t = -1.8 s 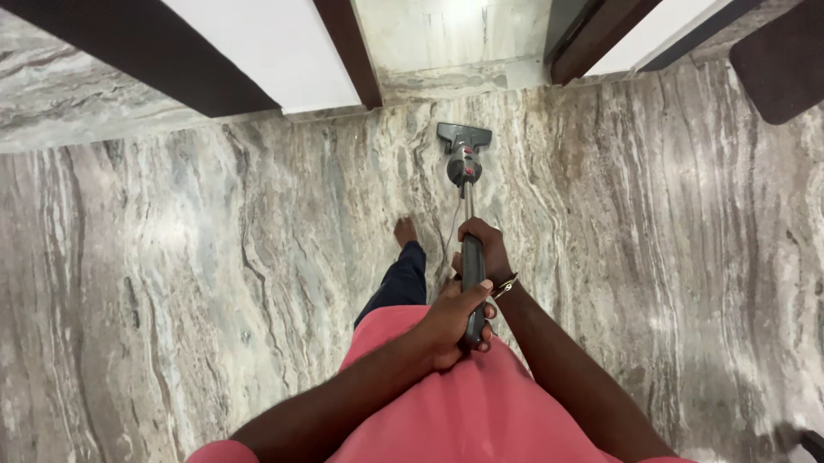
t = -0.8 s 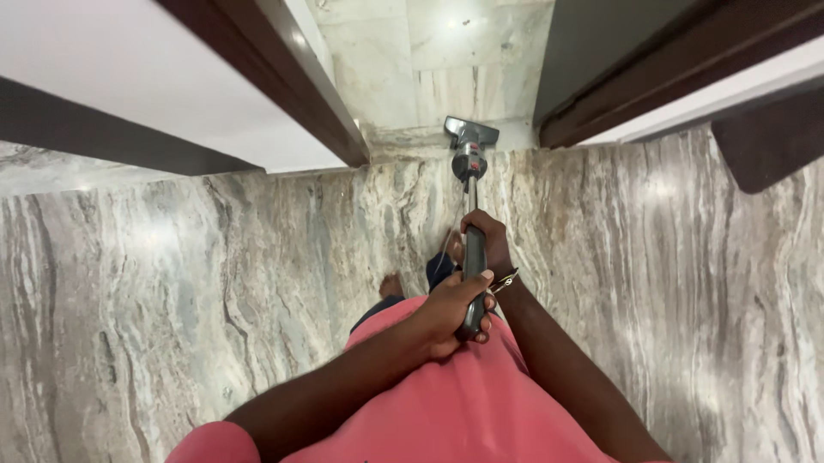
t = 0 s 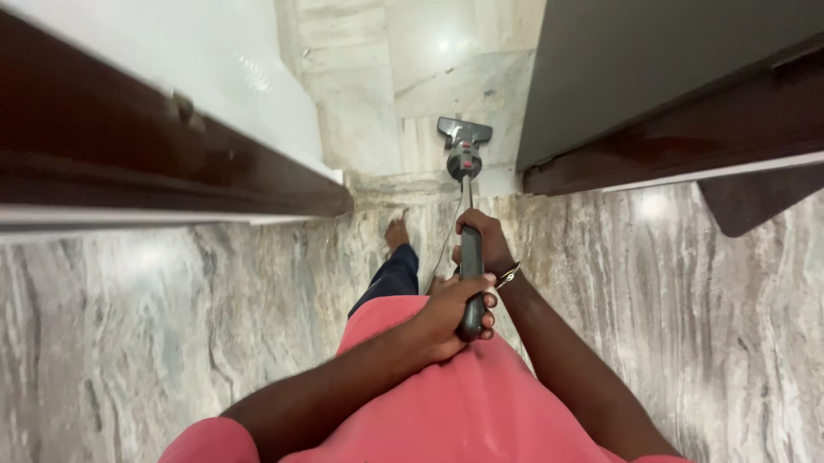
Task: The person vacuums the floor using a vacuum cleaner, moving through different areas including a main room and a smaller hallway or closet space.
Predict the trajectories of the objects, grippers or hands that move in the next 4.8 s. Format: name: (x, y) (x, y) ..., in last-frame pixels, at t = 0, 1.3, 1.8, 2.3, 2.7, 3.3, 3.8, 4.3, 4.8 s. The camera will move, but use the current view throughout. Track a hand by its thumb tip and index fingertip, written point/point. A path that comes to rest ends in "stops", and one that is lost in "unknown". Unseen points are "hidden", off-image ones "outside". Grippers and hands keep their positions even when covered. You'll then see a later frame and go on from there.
grey stick vacuum cleaner: (466, 190) outside outside outside outside outside outside outside outside
left hand: (490, 279)/(487, 282) (548, 59)/(546, 65) outside outside outside outside outside outside outside
right hand: (455, 251)/(461, 232) (509, 50)/(509, 39) outside outside outside outside outside outside outside

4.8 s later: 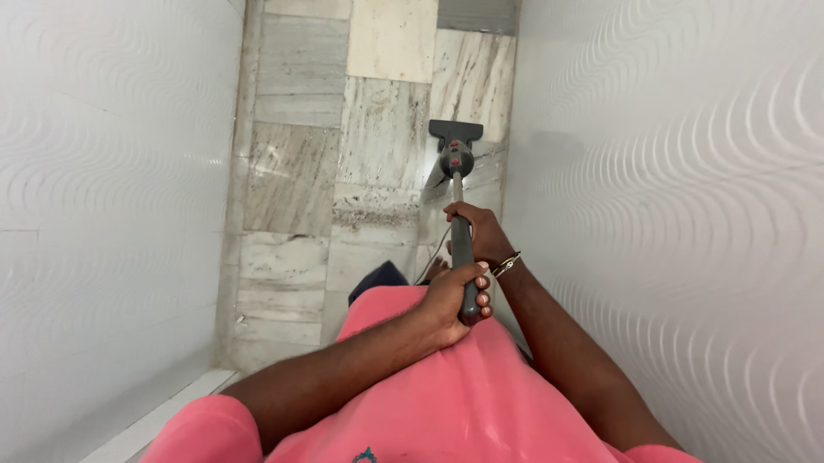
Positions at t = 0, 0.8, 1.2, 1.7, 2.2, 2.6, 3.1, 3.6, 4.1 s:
grey stick vacuum cleaner: (457, 188) (486, 59) (496, 5) outside outside outside outside outside outside
left hand: (483, 267)/(482, 269) (522, 129)/(521, 139) (536, 67)/(533, 76) outside outside outside outside outside outside
right hand: (447, 243)/(447, 212) (471, 114)/(482, 88) (485, 74)/(492, 48) outside outside outside outside outside outside

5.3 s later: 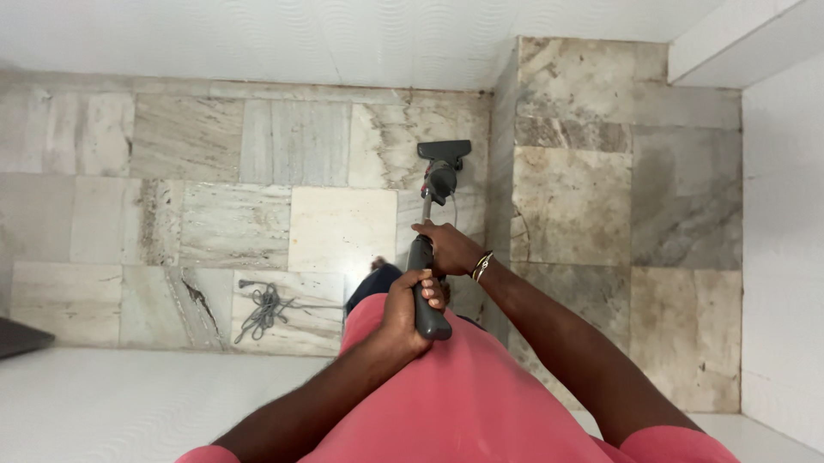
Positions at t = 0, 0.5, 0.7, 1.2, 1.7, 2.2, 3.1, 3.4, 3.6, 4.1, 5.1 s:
grey stick vacuum cleaner: (427, 208) (436, 180) (448, 162) (458, 124) (441, 119) (390, 108) (330, 49) (310, 21) (298, 12) (254, 7) outside
left hand: (428, 272)/(426, 275) (459, 233)/(458, 242) (489, 219)/(488, 228) (498, 174)/(490, 180) (476, 150)/(477, 153) (448, 122)/(448, 131) (388, 29)/(394, 37) outside outside outside outside
right hand: (424, 271)/(413, 226) (440, 235)/(432, 212) (447, 218)/(449, 190) (460, 195)/(460, 146) (455, 177)/(432, 146) (426, 152)/(393, 126) (380, 80)/(346, 73) (362, 49)/(329, 46) (352, 39)/(319, 39) (314, 33)/(279, 35) (225, 11)/(191, 19)

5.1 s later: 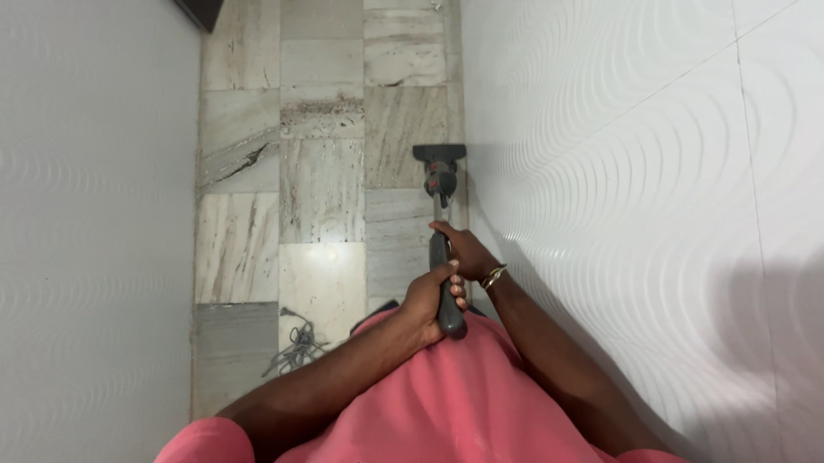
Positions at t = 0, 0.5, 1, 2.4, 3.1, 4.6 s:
grey stick vacuum cleaner: (436, 207) (436, 162) (419, 110) outside outside outside
left hand: (456, 263)/(455, 269) (453, 211)/(452, 218) (431, 148)/(431, 157) (403, 10)/(404, 15) outside outside
right hand: (439, 257)/(431, 222) (441, 215)/(428, 182) (423, 163)/(412, 132) (409, 50)/(393, 27) outside outside

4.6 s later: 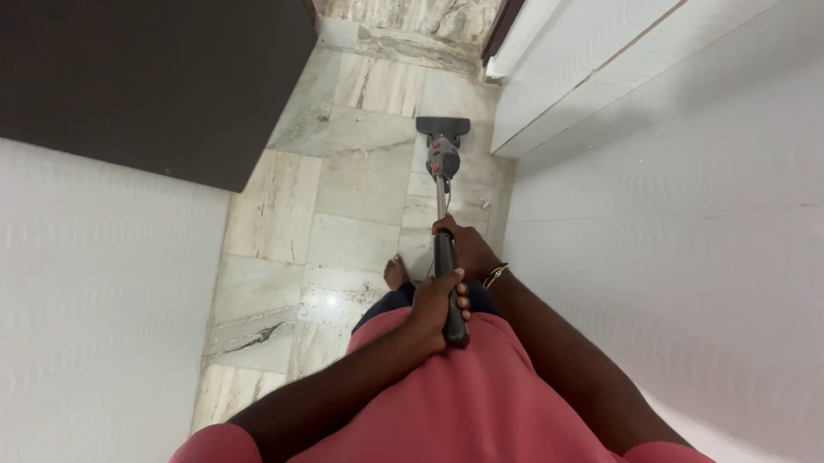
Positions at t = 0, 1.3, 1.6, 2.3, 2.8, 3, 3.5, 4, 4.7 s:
grey stick vacuum cleaner: (442, 197) (446, 36) outside outside outside outside outside outside outside
left hand: (461, 272)/(457, 276) (467, 99)/(463, 109) (450, 52)/(447, 63) outside outside outside outside outside outside
right hand: (439, 252)/(436, 232) (445, 102)/(440, 81) (431, 57)/(427, 41) outside outside outside outside outside outside

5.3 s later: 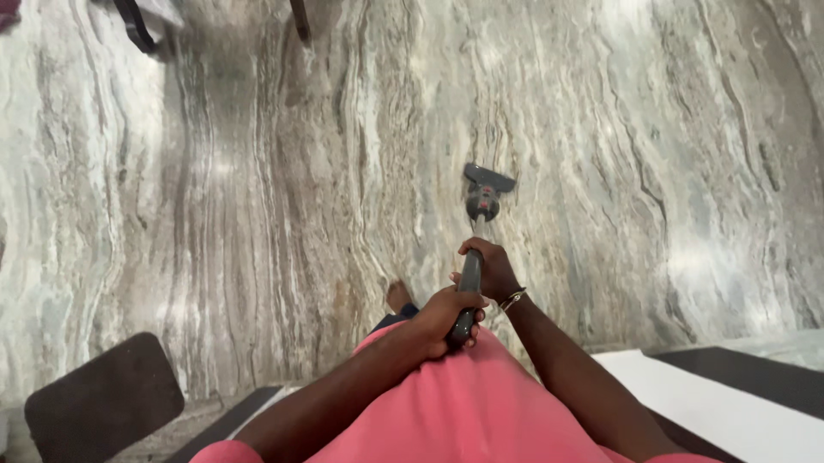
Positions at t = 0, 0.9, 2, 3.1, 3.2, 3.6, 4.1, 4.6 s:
grey stick vacuum cleaner: (480, 228) (491, 128) (504, 9) outside outside outside outside outside
left hand: (484, 300)/(479, 299) (480, 184)/(472, 188) (474, 51)/(470, 58) outside outside outside outside outside
right hand: (453, 278)/(464, 254) (454, 180)/(468, 158) (456, 56)/(476, 35) outside outside outside outside outside

